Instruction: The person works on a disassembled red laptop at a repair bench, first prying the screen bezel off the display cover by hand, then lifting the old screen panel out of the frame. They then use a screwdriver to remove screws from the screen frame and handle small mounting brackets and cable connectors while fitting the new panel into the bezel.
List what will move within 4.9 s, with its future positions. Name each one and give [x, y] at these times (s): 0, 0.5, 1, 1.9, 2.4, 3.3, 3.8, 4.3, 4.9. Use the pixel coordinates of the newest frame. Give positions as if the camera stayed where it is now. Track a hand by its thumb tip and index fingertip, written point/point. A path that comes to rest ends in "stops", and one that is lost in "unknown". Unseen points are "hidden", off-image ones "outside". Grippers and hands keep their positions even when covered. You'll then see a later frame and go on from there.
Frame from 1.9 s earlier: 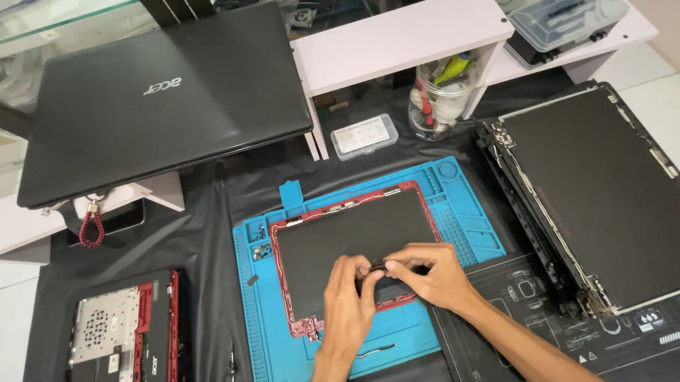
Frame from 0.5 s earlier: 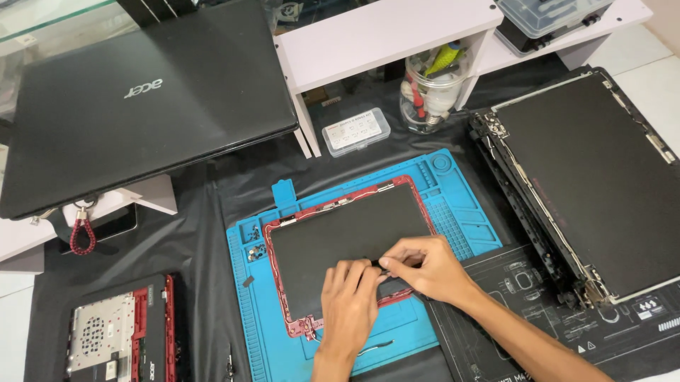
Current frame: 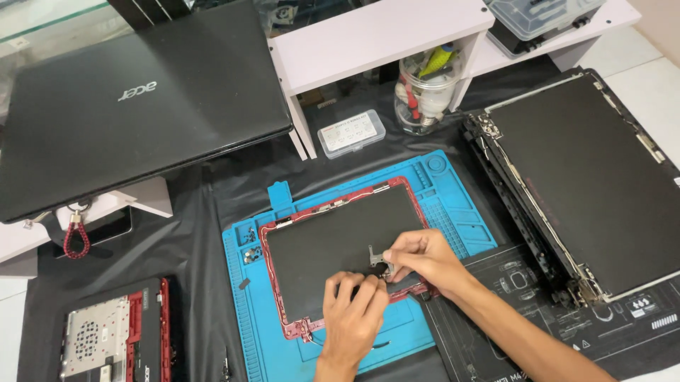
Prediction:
metal laptop hinge bracket: [380, 264] [389, 261] [432, 270] [378, 298] [277, 336] [283, 341] stops
left hand: [383, 291]/[381, 284] [386, 290]/[386, 282] [438, 310]/[444, 289] [382, 334]/[384, 318] [285, 361]/[281, 348] [285, 368]/[283, 355] [287, 374]/[287, 352] [289, 362]/[286, 349] [284, 352]/[283, 336]
right hand: [388, 254]/[390, 261] [398, 251]/[398, 256] [435, 258]/[443, 263] [397, 299]/[387, 287] [294, 334]/[284, 317] [302, 329]/[294, 317] [304, 328]/[294, 319] [311, 330]/[293, 328] [314, 339]/[291, 328]

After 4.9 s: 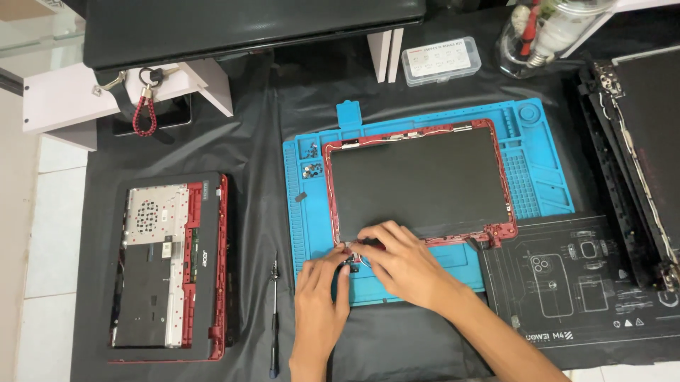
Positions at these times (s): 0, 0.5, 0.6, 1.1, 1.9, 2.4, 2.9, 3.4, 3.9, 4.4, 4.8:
black and blue screwdriver: [275, 316] [275, 316] [275, 316] [275, 316] [275, 307] [299, 307] [305, 308] [304, 307] [304, 307] [300, 302] [300, 303]
left hand: [344, 268]/[345, 253] [342, 267]/[344, 253] [342, 267]/[344, 251] [300, 288]/[294, 272] [272, 313]/[265, 307] [293, 316]/[290, 304] [297, 316]/[295, 304] [299, 315]/[296, 303] [301, 316]/[294, 302] [290, 314]/[282, 303] [289, 314]/[282, 305]
right hand: [372, 263]/[353, 247] [367, 262]/[352, 248] [367, 262]/[351, 249] [369, 261]/[346, 245] [364, 260]/[350, 249] [354, 261]/[349, 248] [356, 262]/[352, 253] [355, 273]/[351, 259] [356, 273]/[353, 264] [365, 256]/[361, 251] [364, 261]/[359, 256]

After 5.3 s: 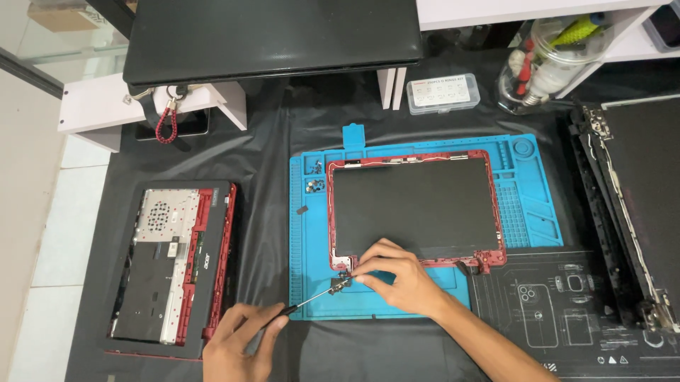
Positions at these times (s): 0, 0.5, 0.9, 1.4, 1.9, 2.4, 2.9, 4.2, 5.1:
black and blue screwdriver: [293, 308] [289, 302] [283, 281] [289, 270] [321, 255] [325, 252] [330, 248] hidden [270, 214]
left hand: [282, 319]/[278, 302] [258, 312]/[256, 304] [258, 290]/[254, 285] [267, 275]/[265, 270] [312, 257]/[296, 263] [327, 252]/[334, 221] [322, 229]/[316, 224] [324, 256]/[331, 240] [259, 222]/[250, 220]
right hand: [360, 282]/[356, 274] [359, 283]/[351, 269] [350, 291]/[340, 263] [349, 294]/[342, 262] [349, 294]/[342, 260] [351, 294]/[344, 261] [351, 293]/[344, 260] [352, 289]/[345, 261] [352, 292]/[351, 262]

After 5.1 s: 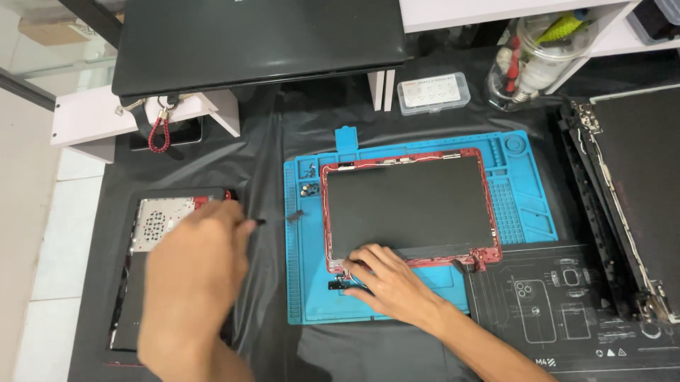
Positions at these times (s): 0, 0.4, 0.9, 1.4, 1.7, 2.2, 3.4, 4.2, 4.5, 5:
black and blue screwdriver: [260, 222] [231, 195] [256, 162] [260, 164] [261, 164] [260, 164] [311, 205] [200, 186] [238, 187] [291, 196]
left hand: [250, 230]/[241, 229] [219, 197]/[212, 195] [243, 157]/[242, 157] [249, 158]/[247, 159] [248, 159]/[246, 158] [242, 159]/[242, 159] [293, 193]/[296, 198] [167, 185]/[178, 184] [212, 177]/[218, 178] [273, 189]/[276, 189]
right hand: [348, 296]/[346, 266] [347, 295]/[344, 265] [347, 297]/[344, 265] [348, 297]/[344, 265] [349, 296]/[344, 265] [348, 297]/[345, 267] [371, 245]/[365, 246] [314, 171]/[307, 154] [348, 214]/[342, 196] [360, 223]/[355, 215]

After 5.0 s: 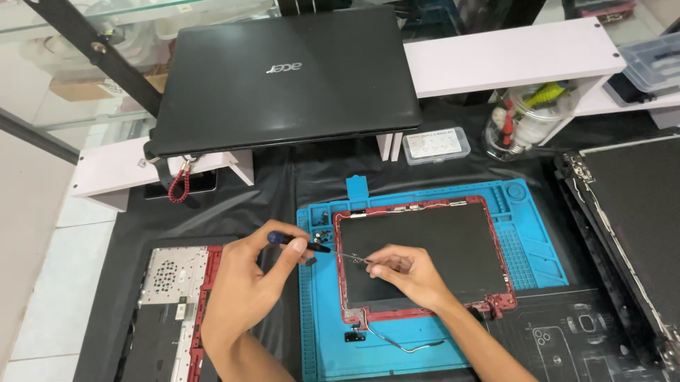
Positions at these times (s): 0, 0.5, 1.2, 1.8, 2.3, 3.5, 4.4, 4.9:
black and blue screwdriver: [319, 247] [323, 247] [324, 258] [336, 292] [343, 290] [360, 308] hidden hidden
left hand: [302, 240]/[303, 240] [305, 238]/[306, 240] [310, 244]/[308, 248] [336, 285]/[331, 281] [344, 280]/[336, 279] [357, 317]/[355, 305] [356, 317]/[355, 282] [356, 318]/[340, 309]
right hand: [374, 270]/[369, 262] [373, 271]/[371, 268] [365, 284]/[370, 279] [371, 310]/[355, 296] [369, 316]/[357, 300] [366, 314]/[356, 299] [364, 315]/[355, 299] [363, 319]/[355, 302]

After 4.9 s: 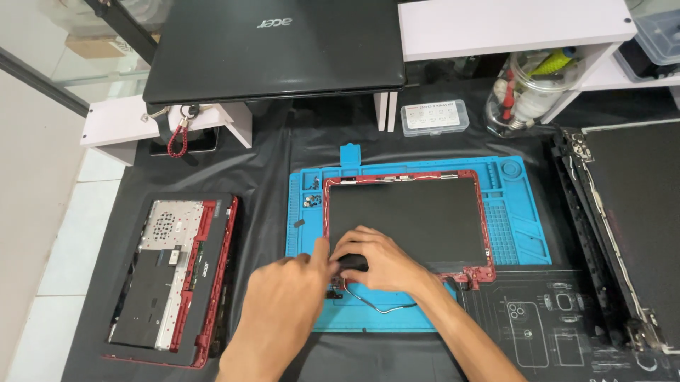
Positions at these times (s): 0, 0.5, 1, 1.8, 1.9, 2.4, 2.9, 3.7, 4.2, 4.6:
left hand: [332, 272]/[318, 262] [314, 275]/[315, 263] [315, 272]/[315, 263] [315, 272]/[313, 264] [313, 271]/[311, 265] [314, 271]/[312, 264] [312, 270]/[308, 264] [311, 266]/[308, 255] [311, 267]/[308, 256] [316, 271]/[305, 265]
right hand: [345, 277]/[338, 261] [345, 287]/[333, 268] [342, 295]/[334, 270] [352, 301]/[346, 287] [354, 297]/[347, 284] [351, 297]/[348, 282] [352, 302]/[347, 287] [357, 300]/[346, 289] [363, 293]/[348, 288] [361, 289]/[346, 281]

